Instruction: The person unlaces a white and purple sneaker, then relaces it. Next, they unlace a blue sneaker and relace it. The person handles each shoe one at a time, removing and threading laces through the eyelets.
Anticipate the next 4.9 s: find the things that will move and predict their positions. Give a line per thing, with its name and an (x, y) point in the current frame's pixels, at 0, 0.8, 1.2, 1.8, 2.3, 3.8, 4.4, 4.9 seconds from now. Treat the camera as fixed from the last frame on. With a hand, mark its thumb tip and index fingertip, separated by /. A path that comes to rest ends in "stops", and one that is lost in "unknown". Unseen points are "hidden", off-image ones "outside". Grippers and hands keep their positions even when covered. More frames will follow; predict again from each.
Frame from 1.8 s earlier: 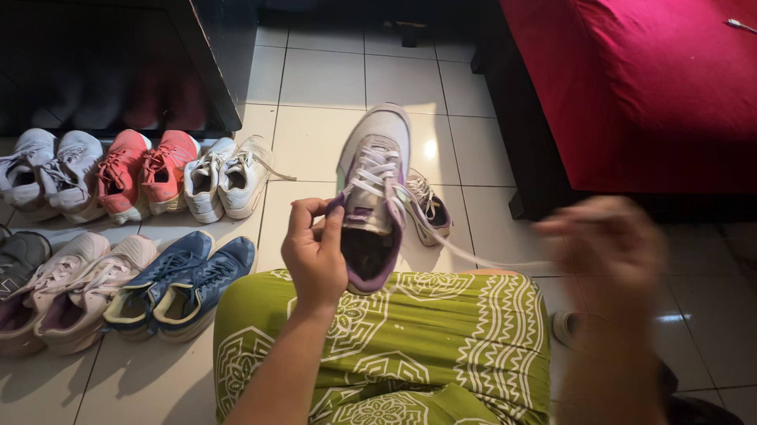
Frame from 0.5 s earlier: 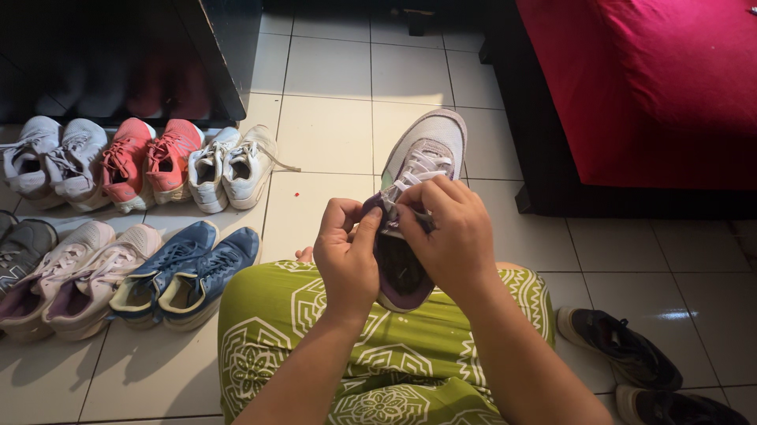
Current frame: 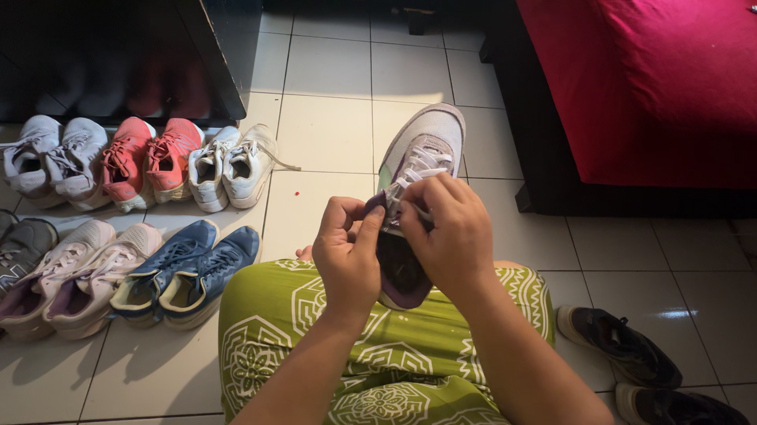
white and purple sneaker: (416, 195) (418, 191) (415, 185) (423, 178) (423, 169) (462, 160) (430, 148) (381, 160)
white shoelace: (420, 171) (425, 171) (432, 170) (456, 178) (451, 172) (434, 165) (429, 148) (396, 152)
left hand: (379, 211)/(372, 218) (387, 217)/(383, 203) (398, 236)/(400, 216) (427, 251)/(435, 229) (418, 241)/(423, 216) (103, 231)/(85, 225) (413, 217)/(396, 197) (353, 200)/(350, 192)
right hand: (403, 206)/(415, 203) (406, 205)/(414, 203) (415, 214)/(424, 212) (446, 222)/(441, 224) (439, 233)/(436, 216) (494, 192)/(549, 164) (469, 194)/(534, 176) (420, 236)/(422, 242)

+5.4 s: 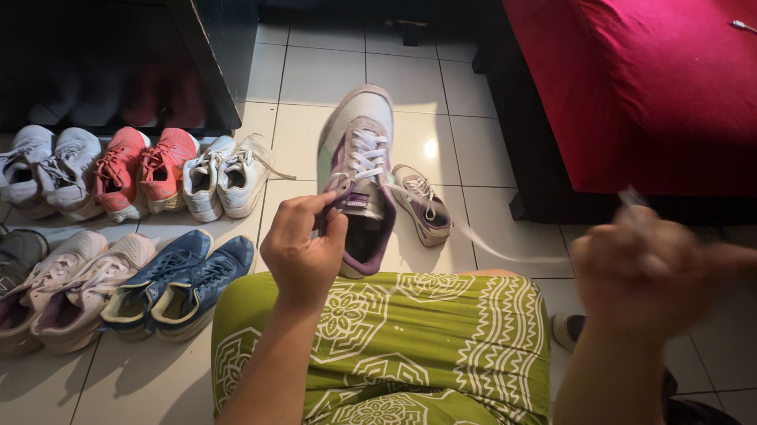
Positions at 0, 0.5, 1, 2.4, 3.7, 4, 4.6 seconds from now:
white and purple sneaker: (360, 179) (397, 192) (399, 191) (391, 179) (397, 208) (390, 199) (404, 201)
white shoelace: (370, 165) (404, 178) (405, 175) (409, 168) (405, 187) (408, 184) (426, 190)
left hand: (332, 208)/(329, 194) (368, 225)/(364, 203) (374, 227)/(369, 204) (388, 227)/(390, 208) (391, 228)/(385, 219) (398, 236)/(394, 222) (411, 245)/(409, 231)
right hand: (707, 256)/(657, 262) (403, 219)/(406, 211) (403, 224)/(413, 220) (399, 213)/(407, 210) (401, 216)/(410, 214) (413, 223)/(418, 219) (425, 232)/(450, 203)

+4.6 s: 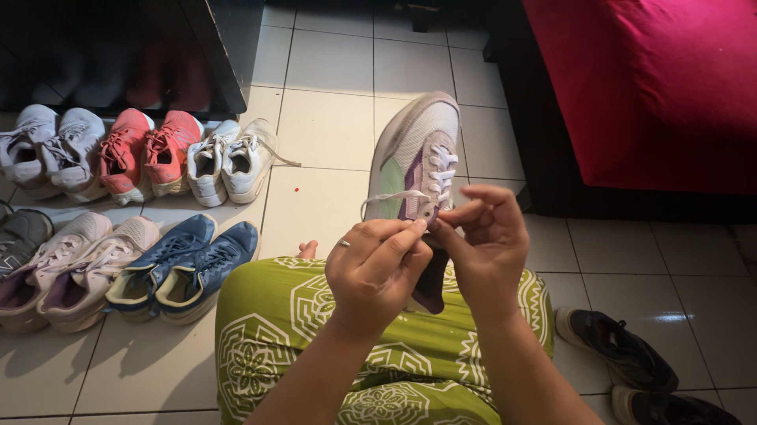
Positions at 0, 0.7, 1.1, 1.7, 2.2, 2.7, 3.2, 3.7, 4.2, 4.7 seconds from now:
white and purple sneaker: (414, 191) (415, 192) (413, 193) (419, 194) (424, 196) (419, 190) (431, 211) (427, 226) (381, 270) (421, 186)
white shoelace: (436, 181) (439, 181) (438, 182) (442, 183) (447, 187) (441, 178) (453, 180) (445, 188) (390, 232) (427, 174)
left hand: (419, 236)/(419, 222) (424, 238)/(424, 224) (424, 244)/(422, 228) (424, 246)/(424, 233) (427, 251)/(426, 236) (427, 248)/(425, 233) (420, 218)/(424, 197) (411, 205)/(415, 207) (319, 185)/(328, 186) (288, 225)/(286, 202)
right hand: (433, 223)/(461, 195) (437, 222)/(486, 206) (435, 228)/(477, 210) (434, 232)/(485, 202) (438, 233)/(488, 220) (440, 248)/(482, 235) (433, 247)/(484, 225) (429, 258)/(479, 225) (395, 278)/(414, 234) (455, 220)/(460, 210)

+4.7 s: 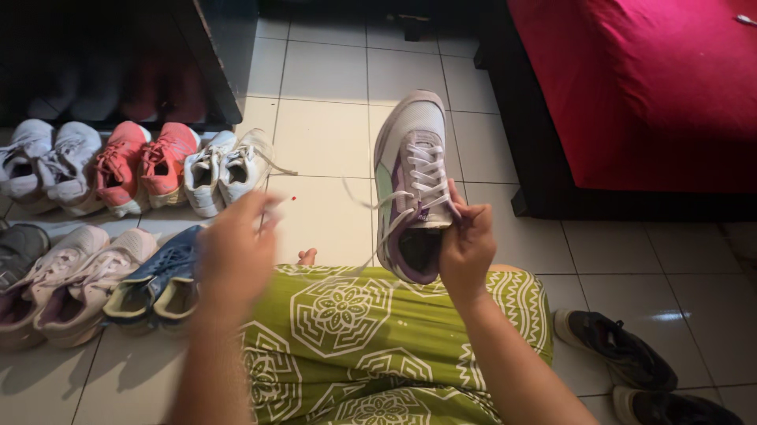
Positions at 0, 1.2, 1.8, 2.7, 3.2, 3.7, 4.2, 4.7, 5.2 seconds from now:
white and purple sneaker: (414, 189) (405, 197) (377, 209) (383, 194) (388, 185) (382, 189) (381, 195) (382, 194) (377, 209)
white shoelace: (420, 177) (397, 188) (378, 187) (383, 178) (385, 175) (379, 178) (378, 182) (379, 182) (374, 196)
left hand: (283, 230)/(280, 208) (199, 220)/(206, 207) (402, 218)/(403, 206) (408, 211)/(386, 200) (408, 218)/(381, 208) (408, 229)/(367, 217) (403, 225)/(369, 219) (408, 235)/(363, 220) (403, 242)/(375, 241)
right hand: (449, 222)/(453, 212) (441, 210)/(444, 206) (422, 220)/(421, 213) (424, 222)/(428, 210) (423, 225)/(426, 214) (423, 228)/(428, 218) (423, 232)/(428, 223) (424, 236)/(430, 229) (425, 249)/(430, 242)

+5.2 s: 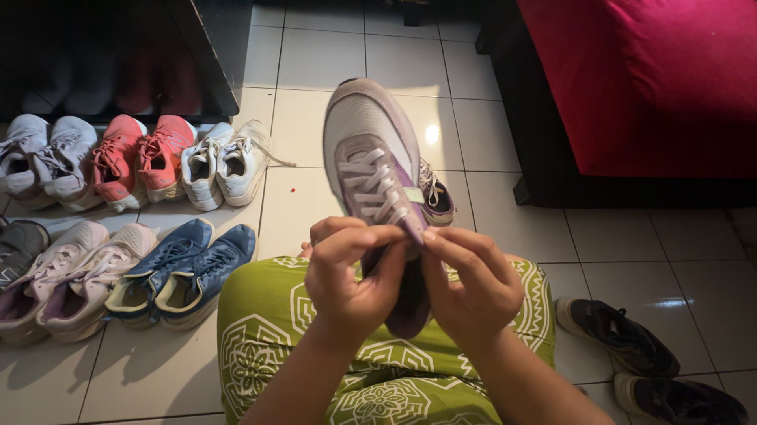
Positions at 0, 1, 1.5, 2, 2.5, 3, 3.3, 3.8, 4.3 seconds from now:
white and purple sneaker: (376, 201) (373, 248) (377, 259) (380, 293) stops
white shoelace: (374, 188) (366, 195) (404, 224) (393, 270) (389, 269) (382, 267) (380, 252) (378, 259) (384, 253)
left hand: (405, 234)/(375, 233) (393, 252)/(403, 237) (400, 236)/(404, 226) (384, 308)/(380, 292) (383, 310)/(371, 293) (372, 282)/(372, 290) (362, 256)/(365, 271) (362, 273)/(354, 280) (376, 236)/(388, 244)
right hand: (427, 241)/(432, 234) (420, 254)/(422, 244) (432, 237)/(430, 236) (492, 218)/(484, 221) (507, 231)/(516, 211) (411, 276)/(418, 282) (418, 256)/(419, 267) (415, 273)/(421, 273) (411, 249)/(411, 261)

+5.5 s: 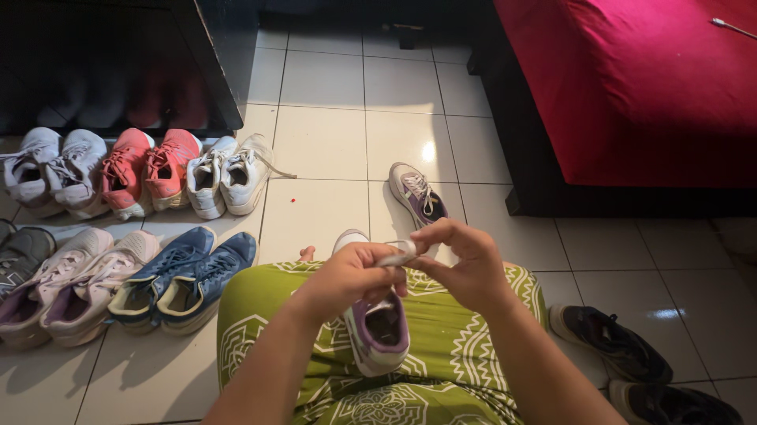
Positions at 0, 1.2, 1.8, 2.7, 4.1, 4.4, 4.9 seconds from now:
white shoelace: (397, 256) (379, 259) (390, 269) (366, 270) (377, 275) stops
left hand: (398, 274)/(413, 272) (395, 252)/(405, 239) (401, 261)/(405, 245) (336, 263)/(345, 248) (363, 260)/(377, 264) (372, 270)/(382, 260) (374, 289)/(381, 276)
right hand: (414, 264)/(417, 239) (393, 258)/(397, 245) (418, 268)/(417, 265) (434, 242)/(441, 245) (404, 270)/(399, 285) (398, 274)/(382, 276) (386, 286)/(384, 271)

